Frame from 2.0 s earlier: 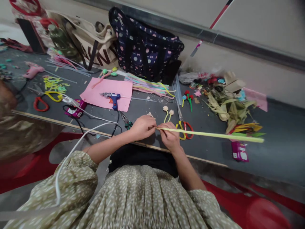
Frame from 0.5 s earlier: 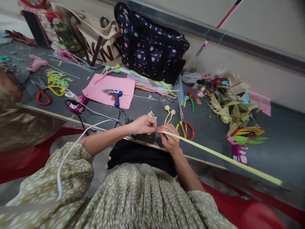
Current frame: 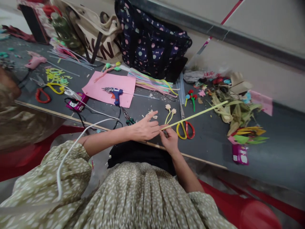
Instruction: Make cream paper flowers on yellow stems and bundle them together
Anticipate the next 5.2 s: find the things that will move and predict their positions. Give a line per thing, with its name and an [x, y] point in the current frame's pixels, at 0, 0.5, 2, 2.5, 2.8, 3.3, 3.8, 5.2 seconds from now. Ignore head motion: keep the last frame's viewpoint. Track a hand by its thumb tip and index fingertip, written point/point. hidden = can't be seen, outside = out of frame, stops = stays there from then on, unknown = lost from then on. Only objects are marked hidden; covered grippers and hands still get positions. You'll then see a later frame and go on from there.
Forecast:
cream paper flower with long yellow stem: [191, 117] [207, 162] [206, 142] [205, 154] [200, 122] [192, 139] [200, 133] [184, 165]
left hand: [156, 132]/[156, 135] [158, 130]/[157, 133] [154, 129]/[153, 132] [153, 129]/[153, 131] [156, 131]/[158, 135] [159, 126]/[157, 120] [161, 122]/[159, 120] [156, 130]/[154, 134]
right hand: [160, 131]/[159, 132] [161, 131]/[158, 131] [159, 130]/[156, 129] [158, 131]/[156, 131] [159, 129]/[157, 129] [165, 123]/[165, 123] [161, 124]/[159, 124] [160, 134]/[155, 132]

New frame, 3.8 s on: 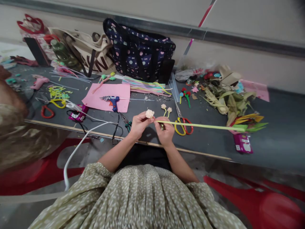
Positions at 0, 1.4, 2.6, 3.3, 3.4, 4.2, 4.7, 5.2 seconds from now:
cream paper flower with long yellow stem: [193, 125] [182, 158] [188, 143] [195, 155] [198, 140] [192, 152] [202, 143] [192, 121]
left hand: [155, 120]/[154, 118] [152, 128]/[151, 133] [153, 125]/[151, 129] [150, 132]/[151, 135] [150, 132]/[151, 135] [152, 127]/[150, 134] [147, 133]/[150, 137] [149, 132]/[150, 137]
right hand: [157, 122]/[155, 122] [156, 131]/[151, 130] [157, 128]/[154, 128] [156, 133]/[153, 132] stops

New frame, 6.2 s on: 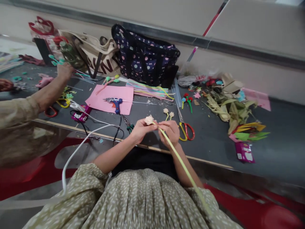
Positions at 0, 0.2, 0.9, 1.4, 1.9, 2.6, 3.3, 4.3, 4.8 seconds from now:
cream paper flower with long yellow stem: [177, 155] [191, 150] [178, 121] [187, 135] [176, 156] [183, 159] [190, 128] [192, 146] [184, 118]
left hand: [158, 128]/[156, 125] [159, 126]/[157, 124] [156, 119]/[155, 115] [150, 116]/[154, 112] [154, 126]/[153, 130] [149, 131]/[151, 133] [152, 132]/[152, 137] [152, 136]/[151, 136] [151, 132]/[151, 136]
right hand: [159, 129]/[158, 128] [159, 127]/[158, 126] [159, 122]/[159, 121] [159, 123]/[158, 123] [158, 130]/[154, 130] [157, 133]/[153, 131] [159, 133]/[155, 132] stops

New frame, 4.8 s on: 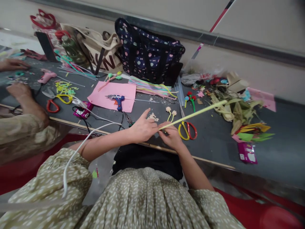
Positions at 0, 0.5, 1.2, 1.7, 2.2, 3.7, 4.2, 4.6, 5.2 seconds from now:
cream paper flower with long yellow stem: [188, 116] [186, 117] [207, 150] [207, 162] [190, 175] [203, 133] [182, 114] [183, 114] [168, 152]
left hand: [154, 130]/[154, 134] [155, 124]/[154, 125] [167, 129]/[165, 125] [166, 140]/[164, 135] [163, 144]/[161, 139] [160, 123]/[157, 121] [159, 117]/[158, 114] [159, 115]/[158, 114] [161, 116]/[158, 117]
right hand: [160, 131]/[157, 131] [163, 126]/[160, 126] [169, 128]/[168, 126] [168, 140]/[166, 139] [164, 147]/[162, 146] [163, 126]/[161, 126] [161, 117]/[161, 117] [162, 117]/[161, 118] [161, 123]/[159, 119]

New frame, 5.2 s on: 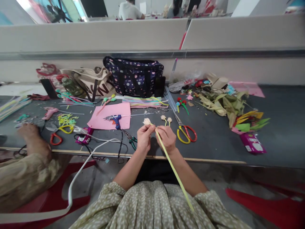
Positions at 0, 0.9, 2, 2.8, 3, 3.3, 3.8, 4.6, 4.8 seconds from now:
cream paper flower with long yellow stem: [169, 160] [175, 123] [178, 126] [162, 163] [163, 161] [190, 138] [170, 125] [187, 148] [189, 130]

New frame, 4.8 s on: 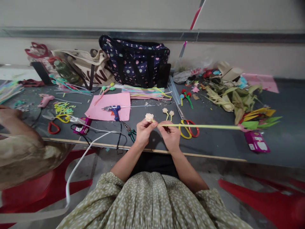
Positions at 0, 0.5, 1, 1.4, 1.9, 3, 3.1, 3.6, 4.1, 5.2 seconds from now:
cream paper flower with long yellow stem: [193, 126] [198, 129] [183, 147] [174, 119] [168, 154] [172, 121] [196, 128] [187, 146] [168, 122] [180, 121]

